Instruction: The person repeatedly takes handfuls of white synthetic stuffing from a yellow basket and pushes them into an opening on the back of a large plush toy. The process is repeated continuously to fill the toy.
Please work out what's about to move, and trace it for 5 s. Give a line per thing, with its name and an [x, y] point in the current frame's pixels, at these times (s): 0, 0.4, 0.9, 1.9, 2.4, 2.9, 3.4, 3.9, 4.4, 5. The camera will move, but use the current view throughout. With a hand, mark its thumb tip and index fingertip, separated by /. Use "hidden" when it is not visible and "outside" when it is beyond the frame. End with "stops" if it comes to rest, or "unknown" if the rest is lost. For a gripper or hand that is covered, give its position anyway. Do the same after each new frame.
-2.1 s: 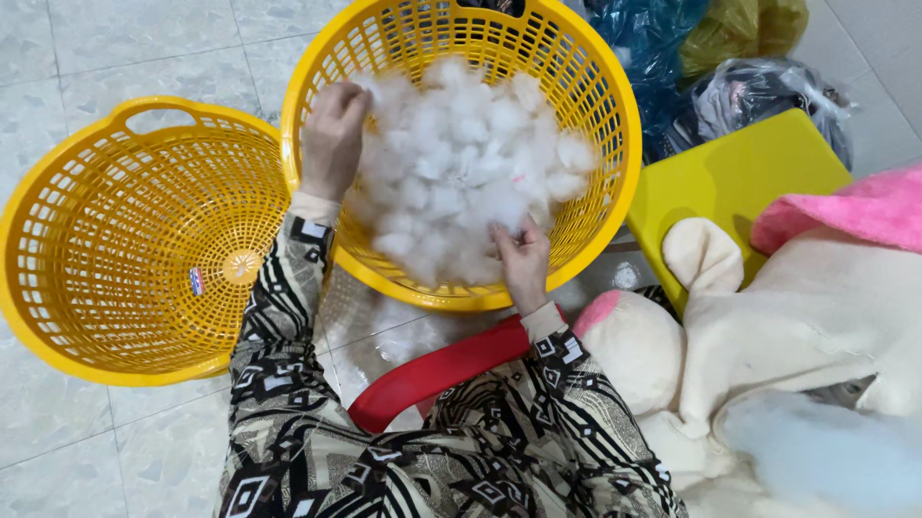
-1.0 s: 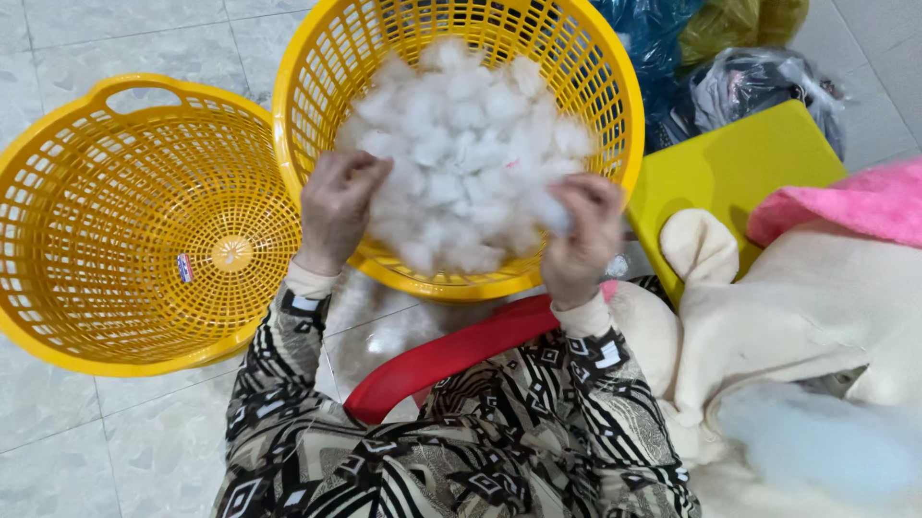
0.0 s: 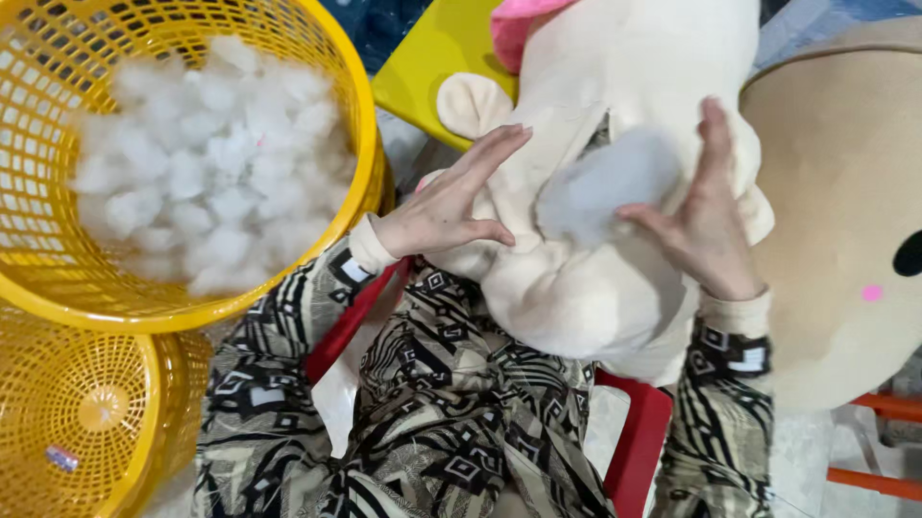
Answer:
handful of white stuffing: [612, 184] [598, 201] [636, 203] [348, 134] [209, 214] [177, 224] [258, 208] [292, 238] [304, 178] [270, 218]
left hand: [507, 246]/[520, 134] [580, 256]/[568, 127] [583, 209]/[609, 190] [349, 203]/[310, 130] [260, 216]/[222, 184] [226, 216]/[204, 204] [225, 234]/[227, 194] [277, 229]/[276, 210] [143, 258]/[120, 229] [295, 228]/[272, 187]
right hand: [623, 208]/[714, 103] [607, 215]/[618, 181] [661, 208]/[676, 194] [354, 174]/[397, 96] [301, 213]/[292, 148] [332, 100]/[322, 106] [298, 249]/[269, 154] [303, 238]/[294, 223] [326, 197]/[321, 164] [299, 249]/[265, 159]

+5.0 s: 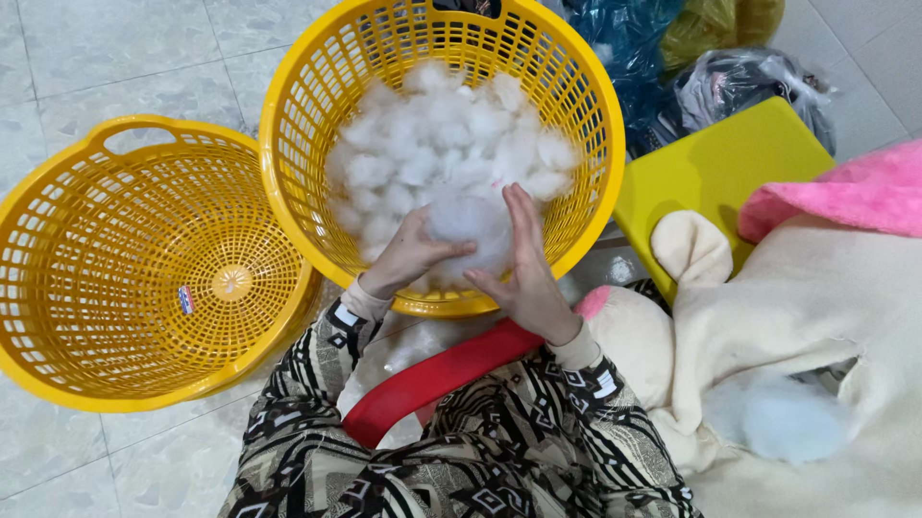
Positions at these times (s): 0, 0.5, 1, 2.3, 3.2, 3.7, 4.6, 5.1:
handful of white stuffing: [468, 230] [478, 252] [399, 215] [498, 223] [470, 248] [392, 220] [486, 221] [472, 238]
left hand: [476, 246]/[478, 200] [480, 243]/[486, 237] [405, 214]/[409, 205] [355, 169]/[372, 153] [441, 247]/[449, 236] [397, 215]/[400, 201] [315, 207]/[291, 163] [449, 254]/[431, 175]
right hand: [474, 269]/[510, 190] [519, 246]/[513, 239] [608, 222]/[600, 200] [504, 242]/[512, 224] [527, 232]/[524, 226] [472, 245]/[468, 203] [505, 236]/[509, 219] [493, 249]/[498, 232]

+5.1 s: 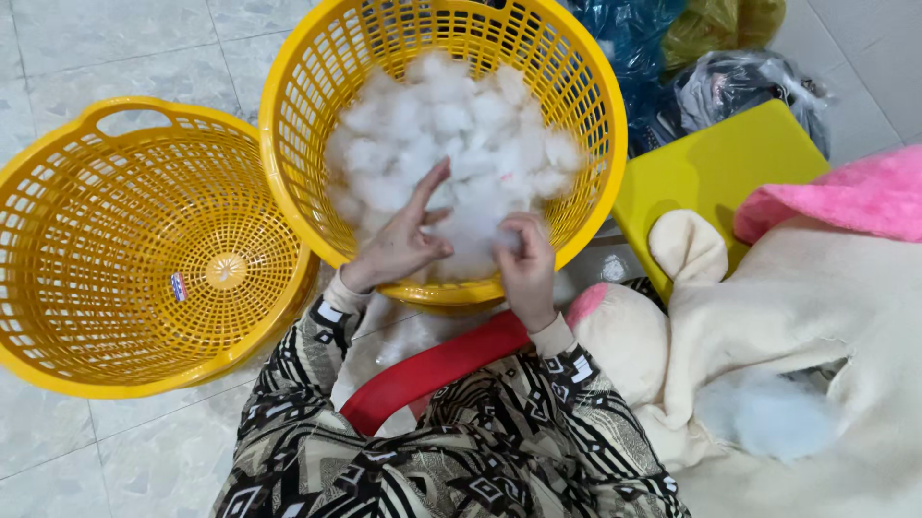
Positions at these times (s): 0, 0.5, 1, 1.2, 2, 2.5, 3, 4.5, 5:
handful of white stuffing: [475, 233] [469, 241] [481, 255] [441, 244] [477, 239] [507, 227] [464, 230] hidden hidden
left hand: [453, 247]/[438, 168] [472, 260]/[472, 199] [471, 258]/[465, 258] [439, 239]/[443, 225] [451, 217]/[472, 212] [394, 224]/[381, 168] [463, 244]/[471, 204] [471, 256]/[491, 193] [725, 363]/[773, 317]
right hand: [496, 245]/[502, 228] [483, 248]/[485, 224] [537, 217]/[533, 221] [707, 197]/[708, 196] [486, 248]/[476, 237] [505, 236]/[520, 203] [480, 271]/[492, 209] [710, 302]/[744, 230] [723, 407]/[822, 373]

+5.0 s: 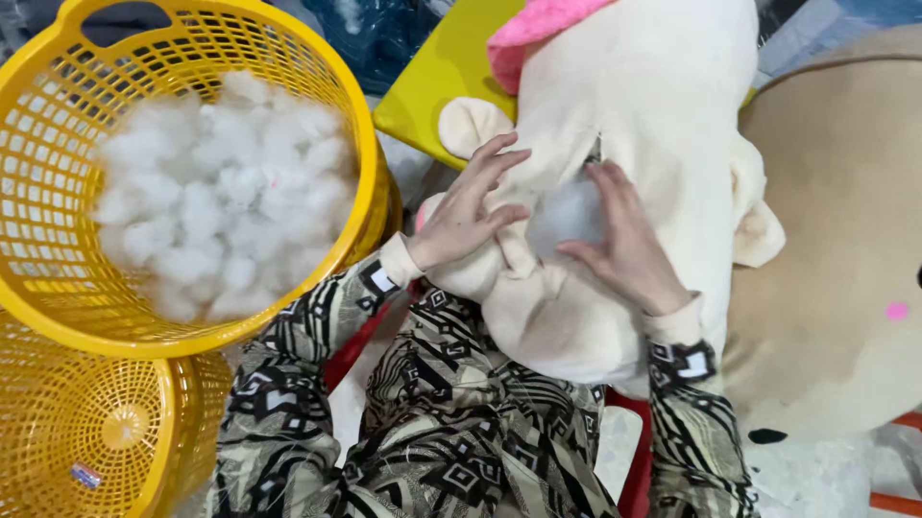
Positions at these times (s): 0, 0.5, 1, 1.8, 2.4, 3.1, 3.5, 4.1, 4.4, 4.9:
large wad of white stuffing: [568, 216] [600, 204] [627, 191] [558, 182] [550, 170] [563, 167] [333, 25] [241, 219] [238, 253] [204, 259]
left hand: [524, 216]/[526, 155] [509, 218]/[487, 156] [599, 282]/[550, 139] [548, 181]/[547, 151] [534, 164]/[541, 153] [547, 139]/[540, 118] outside [251, 230]/[226, 198] [275, 252]/[247, 214] [226, 248]/[211, 230]
right hand: [562, 247]/[594, 168] [637, 186]/[638, 185] [676, 158]/[664, 153] [556, 224]/[555, 184] [563, 220]/[559, 217] [556, 218]/[564, 188] [595, 210]/[606, 181] [277, 228]/[257, 154] [283, 226]/[255, 223] [378, 54]/[360, 52]

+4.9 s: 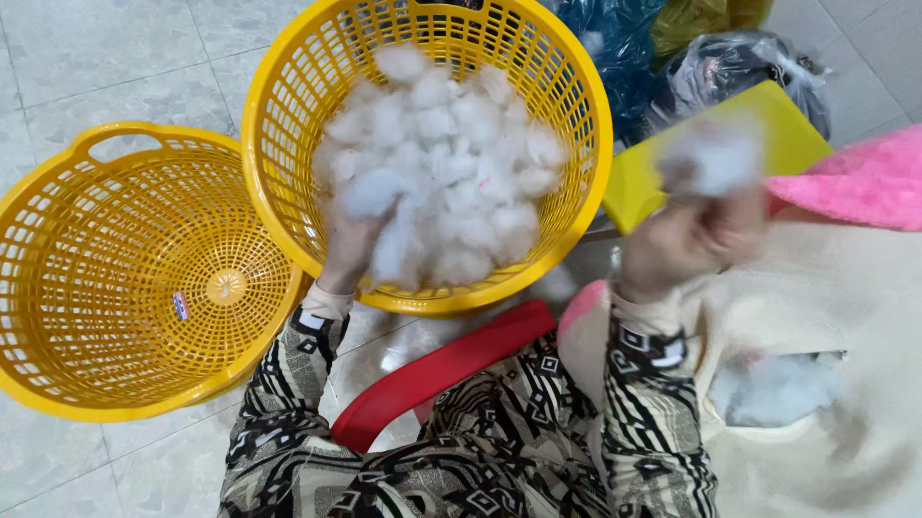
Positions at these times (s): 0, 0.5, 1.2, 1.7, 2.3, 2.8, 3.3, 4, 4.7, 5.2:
large wad of white stuffing: [382, 213] [446, 225] [439, 250] [455, 220] [403, 224] [426, 251] [411, 233] [440, 249] [454, 234] [442, 255]
left hand: [397, 207]/[395, 185] [424, 217]/[425, 179] [440, 254]/[448, 231] [310, 189]/[309, 179] [431, 239]/[404, 177] [425, 240]/[414, 203] [412, 230]/[399, 194] [403, 234]/[412, 216] [425, 245]/[415, 166] [455, 244]/[457, 224]
right hand: [696, 165]/[681, 155] [430, 261]/[431, 215] [430, 262]/[437, 207] [458, 233]/[466, 200] [432, 280]/[425, 212] [478, 220]/[478, 219] [488, 193]/[506, 146] [448, 258]/[446, 234] [458, 238]/[468, 212] [475, 223]/[476, 205]

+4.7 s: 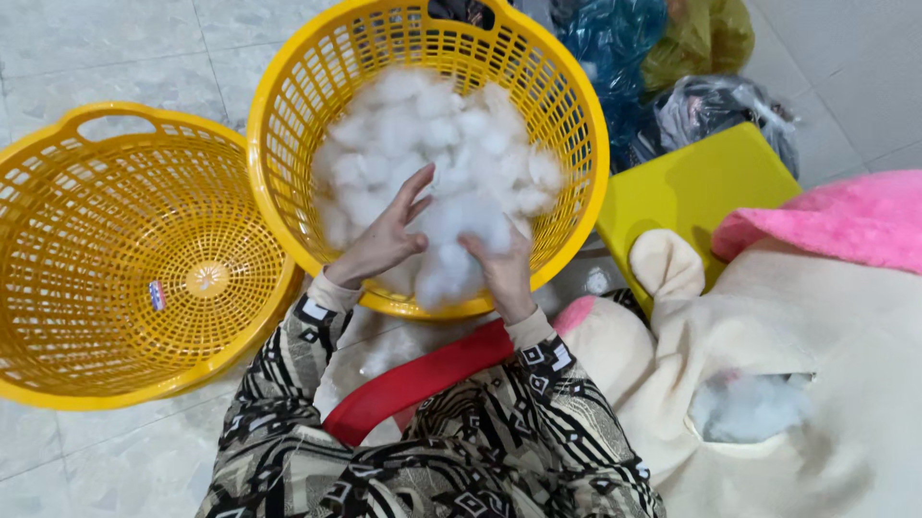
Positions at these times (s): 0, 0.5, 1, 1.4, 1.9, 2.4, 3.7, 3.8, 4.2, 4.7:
large wad of white stuffing: [461, 242] [449, 261] [448, 225] [457, 212] [455, 221] [486, 200] [450, 235] [448, 233] [453, 234] [456, 241]
left hand: [434, 249]/[430, 172] [462, 252]/[466, 232] [445, 212]/[442, 195] [419, 217]/[435, 172] [412, 193]/[422, 192] [376, 215]/[366, 167] [453, 251]/[456, 230] [454, 247]/[456, 222] [443, 232]/[449, 191] [437, 232]/[455, 219]
right hand: [464, 246]/[476, 222] [485, 234]/[487, 216] [560, 189]/[581, 137] [449, 247]/[483, 182] [476, 252]/[473, 222] [484, 245]/[488, 223] [698, 236]/[693, 238] [681, 211]/[681, 213] [435, 270]/[475, 192] [443, 246]/[445, 222]

